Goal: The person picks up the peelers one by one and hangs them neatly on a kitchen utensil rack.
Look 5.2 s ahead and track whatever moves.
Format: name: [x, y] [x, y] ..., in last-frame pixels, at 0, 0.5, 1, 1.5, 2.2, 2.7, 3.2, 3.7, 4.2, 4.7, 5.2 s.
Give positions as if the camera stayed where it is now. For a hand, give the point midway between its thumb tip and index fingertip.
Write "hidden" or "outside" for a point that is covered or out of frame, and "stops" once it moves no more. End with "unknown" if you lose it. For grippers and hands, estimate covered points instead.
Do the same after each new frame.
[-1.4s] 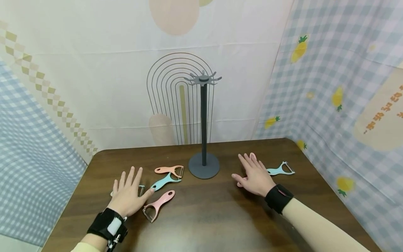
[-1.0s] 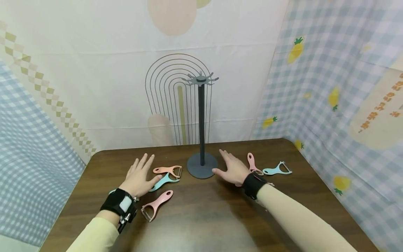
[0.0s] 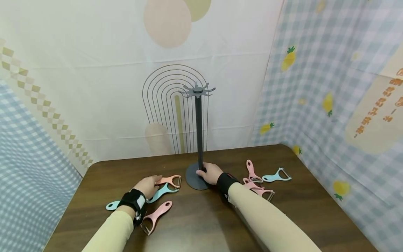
orange peeler: [168, 180] [168, 183] [167, 182] [161, 175] [158, 150] [162, 135] [177, 116] [180, 109] [181, 109] [186, 112] [186, 112]
left hand: [162, 182] [161, 182] [162, 183] [156, 177] [155, 145] [160, 127] [175, 106] [181, 97] [184, 99] [171, 125] [161, 181]

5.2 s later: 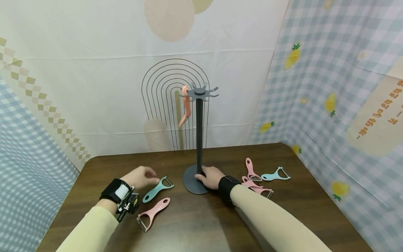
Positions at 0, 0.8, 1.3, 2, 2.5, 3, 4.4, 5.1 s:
teal peeler: [158, 189] [159, 188] [161, 187] [159, 170] [163, 144] [174, 128] [189, 94] [190, 97]
left hand: [160, 178] [152, 198] [153, 198] [155, 169] [163, 142] [174, 120] [189, 90] [189, 92]

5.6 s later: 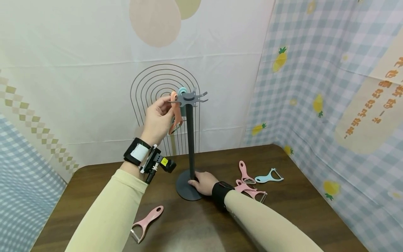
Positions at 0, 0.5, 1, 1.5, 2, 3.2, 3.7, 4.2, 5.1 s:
pink peeler: [147, 221] [147, 221] [147, 221] [156, 214] [158, 211] [164, 201] [161, 188] [165, 155] [165, 124]
left hand: [179, 103] [168, 163] [157, 210] [149, 219] [152, 220] [159, 201] [156, 190] [166, 159] [166, 123]

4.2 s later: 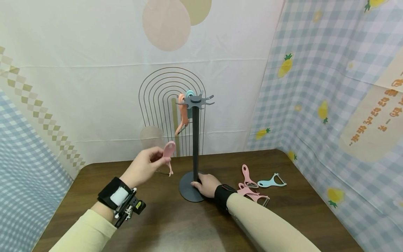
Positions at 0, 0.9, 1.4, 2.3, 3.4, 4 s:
pink peeler: [169, 155] [170, 125] [173, 122] [176, 121] [180, 120] [180, 120]
light blue peeler: [118, 208] [118, 208] [118, 208] [118, 208] [118, 208] [117, 218]
left hand: [171, 159] [172, 124] [175, 122] [175, 129] [125, 197] [111, 213]

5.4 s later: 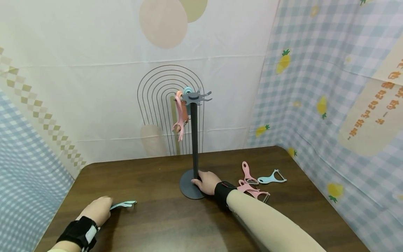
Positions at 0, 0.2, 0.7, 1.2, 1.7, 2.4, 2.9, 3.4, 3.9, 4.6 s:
gray utensil rack: [195, 142] [195, 142] [195, 142] [194, 142] [195, 142] [195, 143] [194, 143] [194, 143] [187, 143] [181, 145]
light blue peeler: [122, 204] [122, 204] [119, 198] [120, 185] [124, 170] [143, 160] [163, 138] [167, 129] [165, 126] [162, 125]
left hand: [111, 209] [111, 208] [113, 206] [113, 188] [118, 170] [142, 151] [161, 130] [166, 119] [163, 116] [162, 114]
right hand: [195, 179] [195, 179] [194, 179] [195, 179] [195, 178] [195, 179] [195, 179] [194, 179] [189, 180] [185, 180]

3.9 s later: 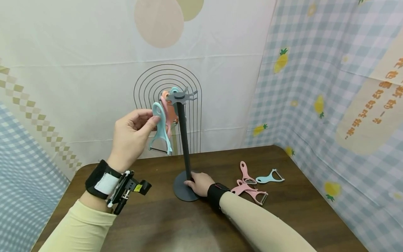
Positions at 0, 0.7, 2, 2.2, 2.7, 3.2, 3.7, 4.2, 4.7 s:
left hand: [159, 117] [158, 115] [157, 123] [152, 126] [146, 141] [168, 168] [185, 176] [191, 178] [191, 181]
right hand: [187, 180] [183, 180] [183, 182] [183, 182] [185, 179] [213, 164] [244, 165] [243, 173] [242, 173]

